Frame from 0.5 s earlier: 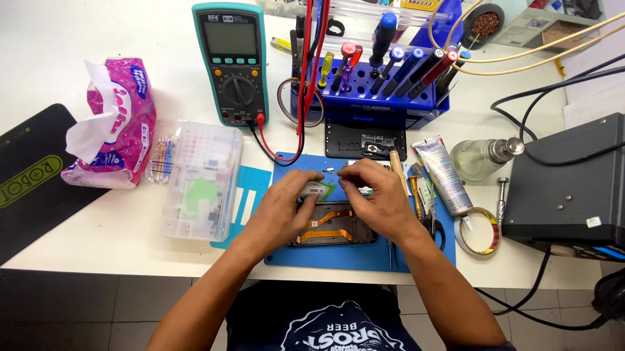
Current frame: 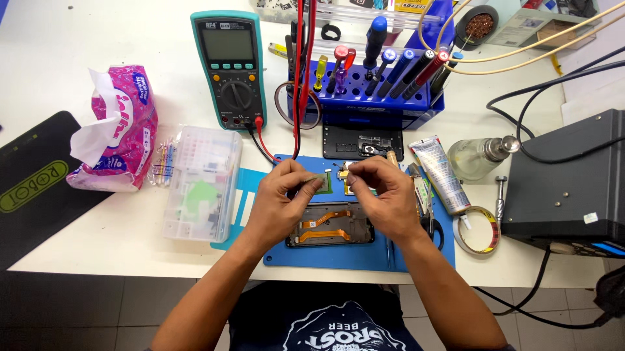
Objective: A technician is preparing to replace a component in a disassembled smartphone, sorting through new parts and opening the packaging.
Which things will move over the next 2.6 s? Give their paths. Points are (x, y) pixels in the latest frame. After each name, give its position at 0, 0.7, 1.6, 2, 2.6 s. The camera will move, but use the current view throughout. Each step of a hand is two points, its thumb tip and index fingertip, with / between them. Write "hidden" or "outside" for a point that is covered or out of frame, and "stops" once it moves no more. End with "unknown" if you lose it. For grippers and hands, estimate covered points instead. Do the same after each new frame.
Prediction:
small green parts packet: (321, 182) (314, 187) (303, 196) (301, 199) (307, 196)
left hand: (320, 180)/(326, 179) (326, 189)/(323, 190) (306, 200)/(298, 199) (304, 202)/(300, 200) (309, 203)/(312, 192)
right hand: (351, 178)/(348, 170) (352, 180)/(347, 178) (332, 194)/(322, 199) (316, 196)/(311, 203) (326, 196)/(316, 197)

